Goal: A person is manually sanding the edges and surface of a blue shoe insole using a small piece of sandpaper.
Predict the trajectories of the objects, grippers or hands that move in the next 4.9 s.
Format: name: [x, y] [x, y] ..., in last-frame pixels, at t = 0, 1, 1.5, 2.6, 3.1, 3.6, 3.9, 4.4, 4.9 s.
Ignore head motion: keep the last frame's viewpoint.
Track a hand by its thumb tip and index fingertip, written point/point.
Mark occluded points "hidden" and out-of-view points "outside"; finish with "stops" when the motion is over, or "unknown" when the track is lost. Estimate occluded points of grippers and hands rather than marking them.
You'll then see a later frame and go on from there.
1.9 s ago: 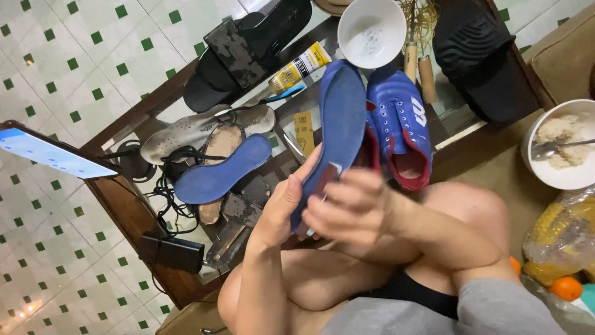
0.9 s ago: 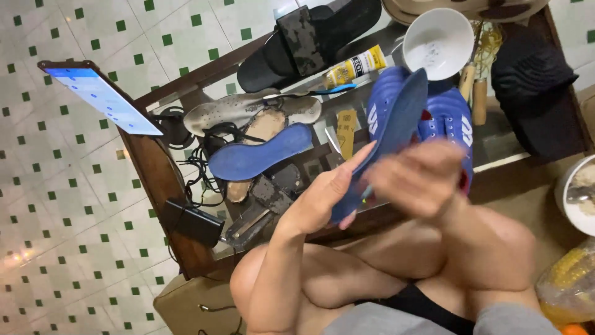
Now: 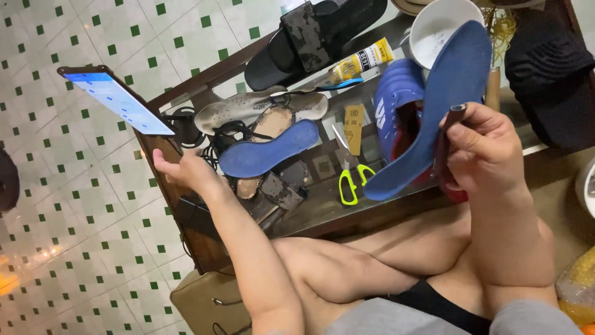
blue shoe insole: [437, 116] [456, 108] [462, 108] [316, 147] [334, 186] [331, 205] [331, 204] [343, 207] [343, 195]
dark red sandpaper piece: [446, 144] [466, 128] [472, 128] [374, 186] [378, 163] [358, 191] [348, 204] [389, 140] [355, 195]
left hand: [194, 155]/[157, 149] [195, 138]/[151, 131] [180, 138]/[128, 124] [285, 139]/[286, 130] [310, 144]/[350, 164] [332, 154]/[356, 178] [335, 157]/[353, 164] [351, 151]/[374, 167] [348, 147]/[372, 147]
right hand: [455, 130]/[454, 117] [477, 118]/[473, 109] [482, 118]/[476, 108] [376, 173]/[369, 172] [390, 152]/[373, 161] [347, 200]/[357, 192] [348, 192]/[351, 200] [374, 147]/[378, 148] [339, 225]/[337, 220]

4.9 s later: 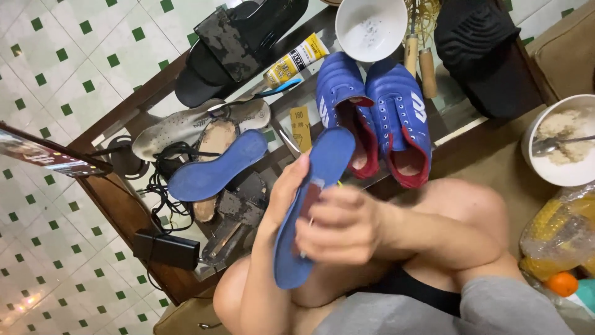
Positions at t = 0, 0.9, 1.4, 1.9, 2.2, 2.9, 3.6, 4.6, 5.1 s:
blue shoe insole: [305, 205] [303, 197] [305, 196] [331, 156] [330, 169] [334, 173] [347, 167] [342, 163] [332, 167]
dark red sandpaper piece: [308, 209] [309, 212] [355, 143] [395, 100] [330, 171] [345, 155] [337, 168] [340, 172] [355, 152]
left hand: [301, 157]/[326, 152] [300, 148]/[315, 158] [303, 152]/[329, 166] [275, 167]/[335, 151] [269, 165]/[337, 166] [273, 173]/[331, 135] [285, 177]/[342, 141] [275, 174]/[330, 135] [263, 179]/[325, 141]
right hand: [295, 244]/[295, 238] [300, 235]/[293, 229] [359, 152]/[359, 153] [392, 112]/[394, 105] [328, 162]/[330, 161] [324, 195]/[328, 172] [334, 223]/[323, 186] [326, 219]/[318, 205] [358, 176]/[350, 144]

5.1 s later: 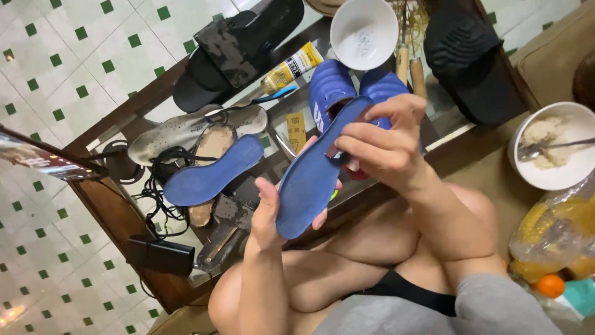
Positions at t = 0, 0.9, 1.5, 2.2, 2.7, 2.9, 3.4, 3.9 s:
blue shoe insole: [320, 167] [300, 175] [298, 181] [303, 183] [286, 207] [288, 164] [318, 185] [340, 195]
dark red sandpaper piece: [339, 152] [311, 178] [340, 133] [324, 140] [335, 191] [325, 178] [323, 179] [337, 166]
left hand: [251, 181]/[313, 143] [245, 184]/[301, 158] [249, 190]/[300, 153] [259, 189]/[308, 162] [215, 204]/[298, 180] [239, 187]/[277, 167] [283, 161]/[340, 158] [307, 173]/[367, 183]
right hand: [342, 174]/[336, 144] [301, 201]/[297, 202] [343, 121]/[335, 127] [317, 131]/[311, 142] [331, 200]/[323, 195] [315, 191]/[315, 192] [323, 217]/[326, 178] [332, 220]/[327, 174]

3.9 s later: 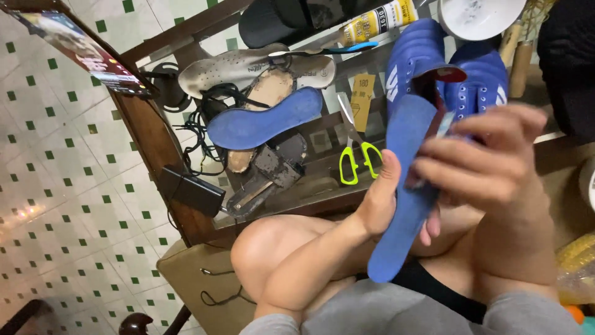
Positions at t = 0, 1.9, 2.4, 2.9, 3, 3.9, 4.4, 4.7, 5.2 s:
blue shoe insole: [409, 186] [398, 128] [307, 145] [266, 152] [262, 153] [151, 237] [142, 260] [162, 252] [168, 260]
dark red sandpaper piece: [430, 154] [421, 74] hidden hidden hidden [112, 211] [99, 246] [126, 236] [130, 248]
blue shoe insole: [265, 122] [265, 122] [265, 122] [265, 122] [265, 122] [265, 122] [265, 122] [265, 122] [270, 143]
blue soccer shoe with red lining: [420, 73] [420, 73] [420, 73] [420, 73] [420, 73] [475, 178] [411, 142] [431, 189] [431, 189]
left hand: [379, 153]/[443, 181] [440, 135]/[471, 103] unknown
right hand: [407, 213]/[411, 160] outside [522, 257]/[542, 250] [572, 292]/[573, 283] [593, 296]/outside [460, 222]/[476, 203] [376, 170]/[392, 150] [323, 150]/[313, 141] [316, 110]/[299, 103]

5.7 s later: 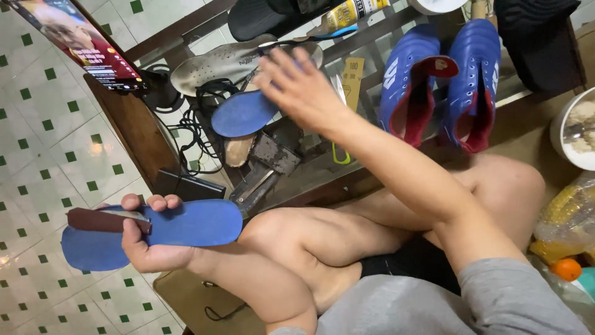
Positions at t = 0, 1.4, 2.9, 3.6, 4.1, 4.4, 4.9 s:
blue shoe insole: [153, 230] [155, 232] [173, 214] [233, 168] [247, 158] [327, 136] [404, 115]
dark red sandpaper piece: [107, 221] [107, 228] [130, 199] [214, 140] [237, 126] [349, 100] [458, 49]
blue shoe insole: [256, 109] [235, 73] [248, 100] stops
tan-soled sandal with black laces: [239, 144] [200, 130] [238, 86] stops
left hand: [131, 225]/[106, 202] [127, 230]/[104, 210] [157, 203]/[139, 179] [234, 156]/[227, 129] [255, 145]/[260, 124] [354, 132]/[344, 124] [394, 70]/[423, 110]
right hand: [292, 93]/[261, 77] [228, 76]/[211, 62] [396, 32]/[391, 25] [345, 26]/[346, 26] [354, 29]/[358, 29] [353, 120]/[355, 105] [453, 55]/[444, 60]

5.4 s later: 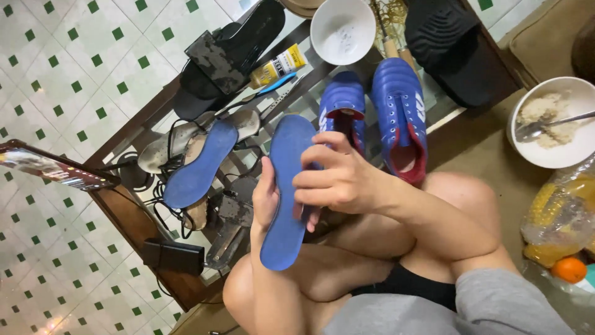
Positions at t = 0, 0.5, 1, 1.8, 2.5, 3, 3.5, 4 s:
blue shoe insole: [288, 191] [286, 199] [277, 205] [135, 282] [142, 280] [147, 270] [155, 266] [170, 261]
dark red sandpaper piece: [302, 203] [303, 158] [286, 185] [90, 283] [100, 275] [106, 263] [115, 261] [136, 249]
blue soccer shoe with red lining: [342, 112] [342, 112] [342, 112] [302, 149] [157, 140] [163, 140] stops
blue soccer shoe with red lining: [400, 116] [400, 116] [400, 116] [400, 116] [400, 116] [386, 112] [225, 92] [223, 94]
left hand: [261, 159]/[311, 180] [256, 163]/[308, 182] [265, 179]/[294, 181] [102, 289]/[91, 260] [111, 286]/[101, 255] [119, 270]/[112, 240] [127, 266]/[119, 237] [146, 257]/[143, 225]
right hand: [301, 212]/[296, 190] [298, 171]/[294, 162] [289, 217]/[283, 189] [309, 222]/[314, 221] [210, 163]/[202, 159] [373, 159]/[405, 112] [279, 103]/[238, 62] [270, 105]/[230, 65]

